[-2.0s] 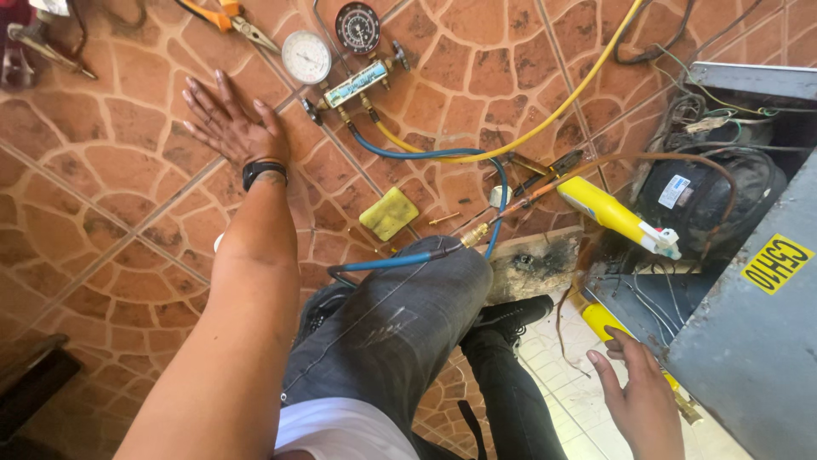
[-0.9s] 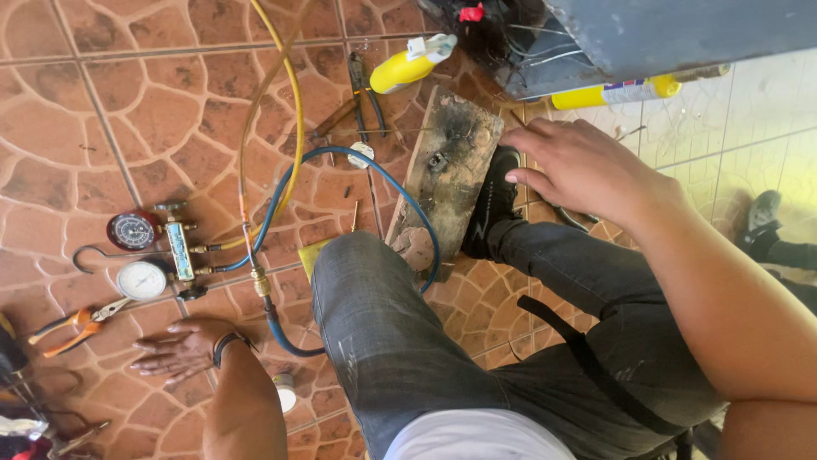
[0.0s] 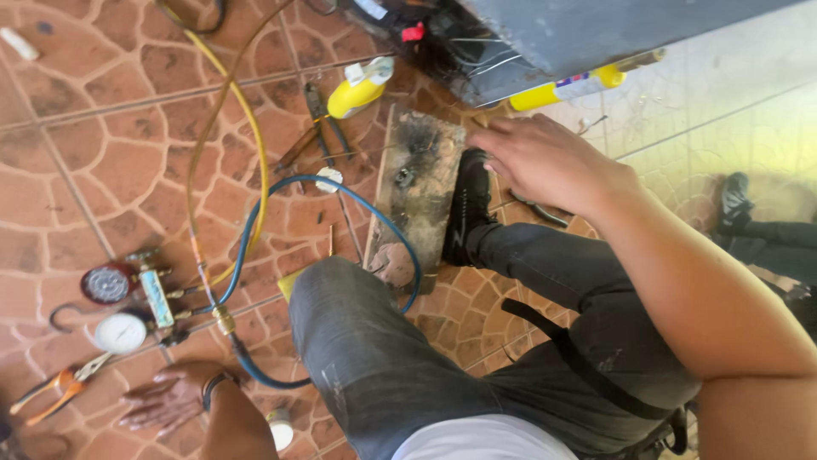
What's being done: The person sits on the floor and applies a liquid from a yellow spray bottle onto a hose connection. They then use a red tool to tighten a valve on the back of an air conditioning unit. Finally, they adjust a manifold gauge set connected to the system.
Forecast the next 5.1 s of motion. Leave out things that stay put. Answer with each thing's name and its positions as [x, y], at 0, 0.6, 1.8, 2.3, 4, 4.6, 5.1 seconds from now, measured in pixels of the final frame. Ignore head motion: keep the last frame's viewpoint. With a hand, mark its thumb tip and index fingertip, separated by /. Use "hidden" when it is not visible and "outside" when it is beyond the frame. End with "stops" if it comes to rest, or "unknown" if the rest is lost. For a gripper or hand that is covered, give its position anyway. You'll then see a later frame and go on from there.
left hand: [153, 370]/[124, 395] [150, 372]/[120, 398] [150, 364]/[120, 388] [147, 365]/[117, 387] [123, 355]/[89, 379] [144, 364]/[113, 382] [138, 365]/[102, 386]
right hand: [485, 168]/[471, 141] [523, 73]/[537, 76] [504, 91]/[507, 85] [505, 84]/[514, 82] [521, 97]/[535, 96] [487, 84]/[503, 80] [428, 92]/[423, 33]

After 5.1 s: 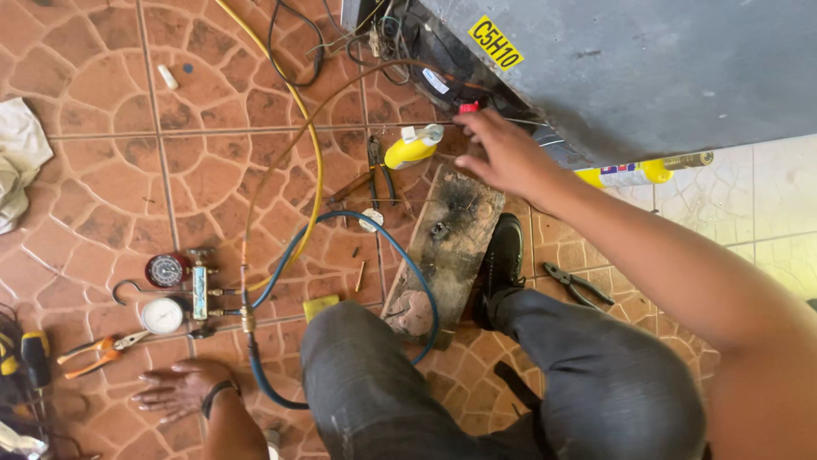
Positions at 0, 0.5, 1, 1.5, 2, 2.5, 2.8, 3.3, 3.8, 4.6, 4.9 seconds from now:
yellow spray bottle: [411, 148] [433, 131] [476, 112] [485, 110] stops
left hand: [168, 359]/[134, 373] [274, 208]/[277, 195] [462, 48]/[469, 40] [466, 65]/[470, 48] [467, 56]/[472, 46] [456, 78]/[451, 77] [459, 68]/[452, 75] [458, 68]/[454, 70] [460, 75]/[458, 76] stops
right hand: [458, 160]/[459, 116] [419, 137]/[420, 114] [465, 106]/[466, 90] [477, 101]/[474, 94] stops

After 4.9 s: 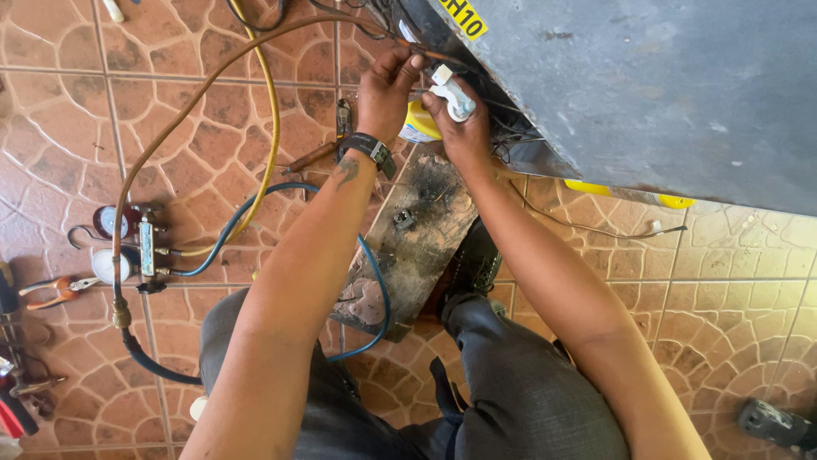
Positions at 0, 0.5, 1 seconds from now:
yellow spray bottle: [429, 114] [457, 120] [466, 155]
left hand: [419, 63]/[420, 60] [390, 91]/[396, 76] [341, 181]/[346, 165]
right hand: [427, 98]/[429, 88] [455, 86]/[457, 77] [438, 78]/[447, 79]

